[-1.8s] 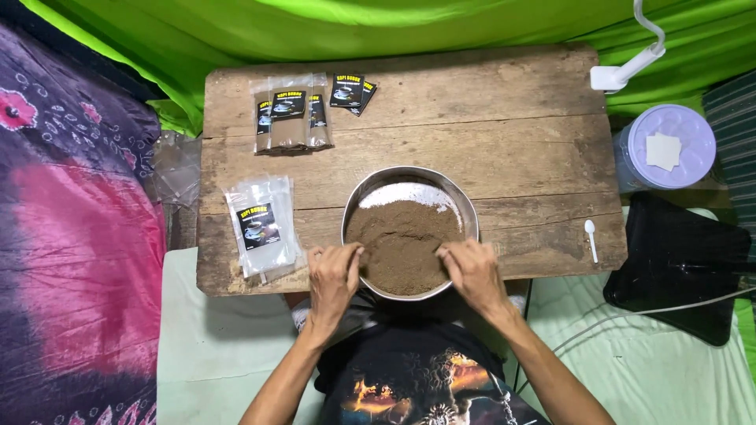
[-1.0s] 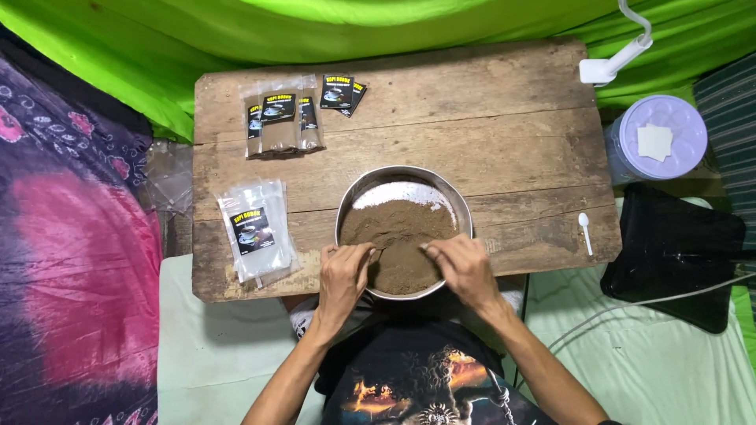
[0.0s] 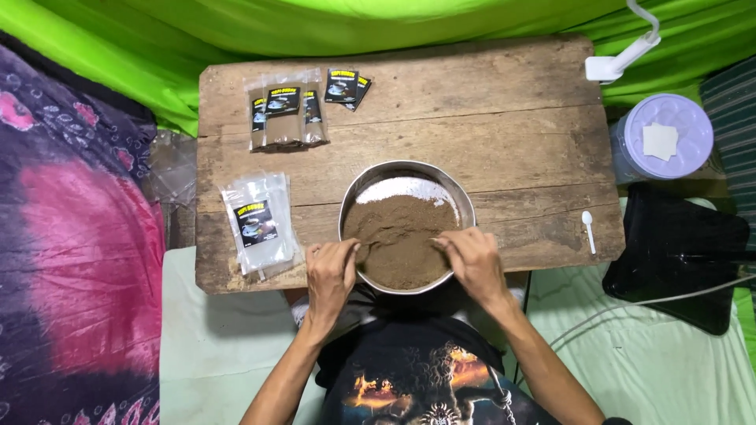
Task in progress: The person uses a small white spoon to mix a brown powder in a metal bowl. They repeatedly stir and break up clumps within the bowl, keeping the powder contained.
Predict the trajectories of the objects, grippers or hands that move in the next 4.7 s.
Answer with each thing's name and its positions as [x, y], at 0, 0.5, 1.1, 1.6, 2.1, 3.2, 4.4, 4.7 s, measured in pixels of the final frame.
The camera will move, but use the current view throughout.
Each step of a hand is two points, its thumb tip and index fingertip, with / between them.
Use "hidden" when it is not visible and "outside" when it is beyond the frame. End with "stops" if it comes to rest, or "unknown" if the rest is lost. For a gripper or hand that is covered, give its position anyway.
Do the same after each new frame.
small white spoon: [437, 241] [423, 234] [433, 233] [428, 249] [428, 243] [430, 256] [415, 285] [434, 256]
small metal spoon: [361, 244] [392, 242] [378, 247] [380, 244] [375, 245] [381, 268] [380, 270] [387, 271]
left hand: [356, 248]/[358, 243] [380, 242]/[382, 238] [369, 249]/[371, 246] [366, 245]/[368, 240] [363, 247]/[366, 242] [378, 279]/[380, 273] [381, 262]/[371, 265] [397, 271]/[389, 271]
right hand: [444, 244]/[441, 241] [428, 233]/[425, 233] [441, 232]/[436, 229] [435, 248]/[431, 245] [435, 243]/[431, 242] [433, 259]/[429, 254] [420, 282]/[426, 282] [440, 252]/[442, 253]

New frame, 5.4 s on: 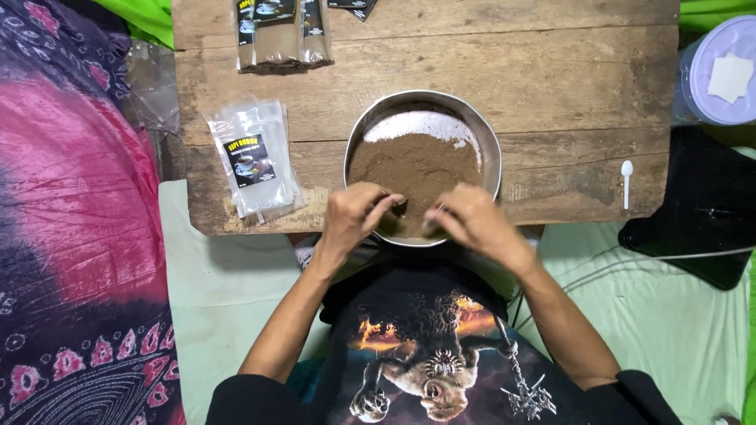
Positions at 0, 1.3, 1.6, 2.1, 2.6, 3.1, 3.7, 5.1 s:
small white spoon: [432, 217] [456, 193] [448, 219] [457, 207] [461, 204] [457, 199] [440, 221] [440, 211]
small metal spoon: [398, 207] [406, 226] [405, 215] [412, 215] [411, 222] [418, 211] [414, 214] [404, 206]
left hand: [397, 199]/[389, 201] [406, 223]/[403, 218] [411, 220]/[405, 217] [416, 221]/[410, 216] [414, 221]/[406, 219] [411, 213]/[406, 216] [408, 210]/[404, 212] [398, 201]/[394, 204]
right hand: [433, 215]/[439, 215] [468, 191]/[464, 189] [454, 211]/[459, 211] [466, 199]/[466, 198] [467, 196]/[470, 198] [461, 192]/[465, 194] [447, 211]/[448, 209] [451, 202]/[450, 200]

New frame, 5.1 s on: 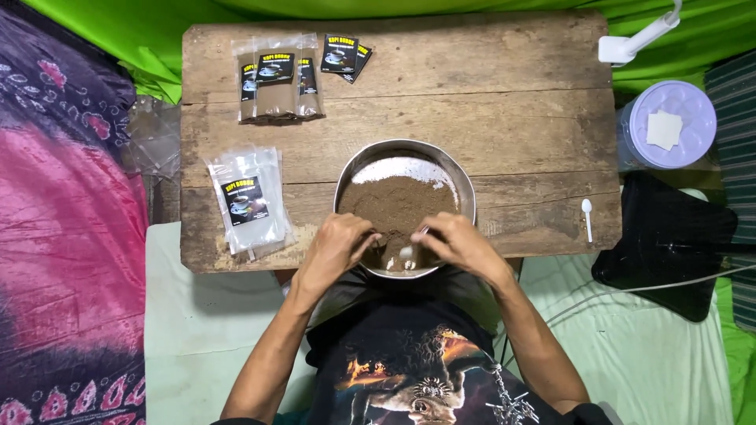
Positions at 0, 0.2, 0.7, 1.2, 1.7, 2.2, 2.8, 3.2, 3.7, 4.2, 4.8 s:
small white spoon: [412, 246] [413, 253] [429, 248] [435, 242] [433, 240] [429, 239] [435, 232] [415, 241] [404, 235] [405, 232] [416, 221]
small metal spoon: [379, 242] [377, 239] [388, 236] [394, 235] [391, 241] [391, 242] [389, 240] [368, 229] [379, 239] [377, 235] [370, 220]
left hand: [373, 237]/[370, 241] [377, 239]/[375, 239] [393, 240]/[390, 238] [404, 238]/[400, 236] [402, 244]/[397, 245] [400, 248]/[395, 248] [394, 246]/[389, 245] [373, 233]/[371, 232] [379, 238]/[369, 243] [375, 236]/[374, 238] [359, 220]/[362, 217]
right hand: [421, 237]/[420, 236] [418, 242]/[424, 244] [429, 243]/[434, 244] [435, 239]/[438, 235] [436, 233]/[439, 235] [431, 237]/[432, 237] [436, 231]/[437, 229] [419, 235]/[421, 235] [408, 235]/[409, 235] [406, 232]/[404, 226] [421, 225]/[418, 218]

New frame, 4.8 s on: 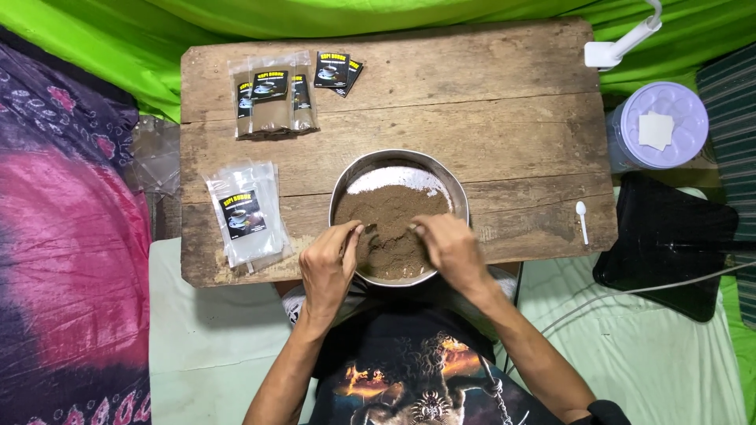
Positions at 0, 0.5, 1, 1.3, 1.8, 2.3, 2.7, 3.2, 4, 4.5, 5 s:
small white spoon: [413, 227] [402, 217] [396, 232] [432, 210] [403, 221] [413, 223] [427, 219] [418, 209] [427, 223] [420, 227] [419, 240]
small metal spoon: [367, 228] [370, 223] [361, 216] [369, 226] [357, 231] [366, 225] [381, 235] [383, 234] [367, 229] [367, 236] [363, 244]
left hand: [356, 228]/[359, 225] [361, 233]/[364, 226] [355, 227]/[356, 219] [364, 230]/[366, 226] [353, 233]/[353, 230] [358, 232]/[361, 228] [381, 239]/[382, 236] [380, 237]/[380, 233] [362, 235]/[362, 229] [362, 239]/[363, 235] [361, 244]/[362, 240]
right hand: [419, 230]/[415, 223] [410, 220]/[405, 216] [406, 238]/[401, 232] [437, 211]/[434, 205] [409, 224]/[404, 218] [422, 228]/[416, 225] [431, 223]/[426, 217] [426, 213]/[420, 207] [431, 226]/[428, 221] [426, 230]/[424, 225] [422, 245]/[421, 240]

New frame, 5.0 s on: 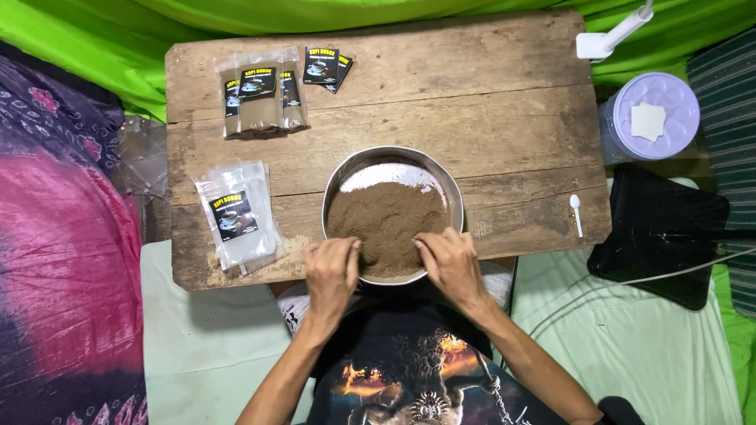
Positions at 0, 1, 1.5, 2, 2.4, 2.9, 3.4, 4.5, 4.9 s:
small white spoon: [416, 241] [412, 244] [395, 237] [414, 239] [397, 239] [415, 236] [423, 218] [414, 234] [427, 220]
small metal spoon: [359, 246] [361, 244] [358, 226] [367, 239] [363, 225] [368, 241] [367, 234] [371, 221] [378, 220]
left hand: [357, 245]/[359, 242] [358, 246]/[360, 242] [353, 226]/[355, 224] [365, 242]/[367, 239] [358, 231]/[359, 226] [366, 241]/[368, 239] [365, 237]/[366, 235] [369, 221]/[371, 217] [370, 227]/[373, 222]
right hand: [419, 246]/[418, 241] [414, 249]/[413, 245] [401, 245]/[396, 239] [420, 237]/[417, 234] [406, 246]/[400, 240] [423, 235]/[420, 232] [431, 225]/[428, 222] [422, 240]/[419, 237] [436, 224]/[435, 220]

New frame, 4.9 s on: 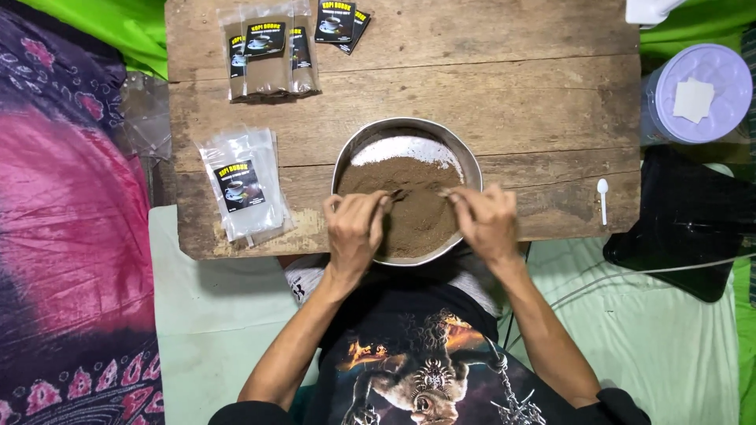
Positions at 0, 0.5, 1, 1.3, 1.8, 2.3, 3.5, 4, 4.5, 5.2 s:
small white spoon: [446, 192] [444, 195] [454, 197] [425, 219] [460, 180] [444, 210] [421, 214] [405, 213] [422, 204] [421, 217]
small metal spoon: [393, 194] [396, 208] [369, 206] [390, 220] [374, 202] [378, 202] [383, 214] [382, 200] [384, 204] [388, 218]
left hand: [384, 201]/[387, 195] [389, 210]/[391, 205] [363, 208]/[364, 204] [386, 219]/[388, 215] [365, 205]/[368, 202] [368, 205]/[369, 201] [378, 221]/[380, 217] [375, 207]/[376, 202] [379, 208]/[381, 203] [384, 222]/[385, 218]
right hand: [456, 198]/[455, 194] [456, 198]/[453, 192] [460, 197]/[460, 194] [432, 221]/[431, 216] [469, 192]/[464, 185] [448, 221]/[445, 216] [427, 223]/[424, 218] [412, 223]/[409, 218] [433, 206]/[430, 202] [427, 221]/[425, 217]

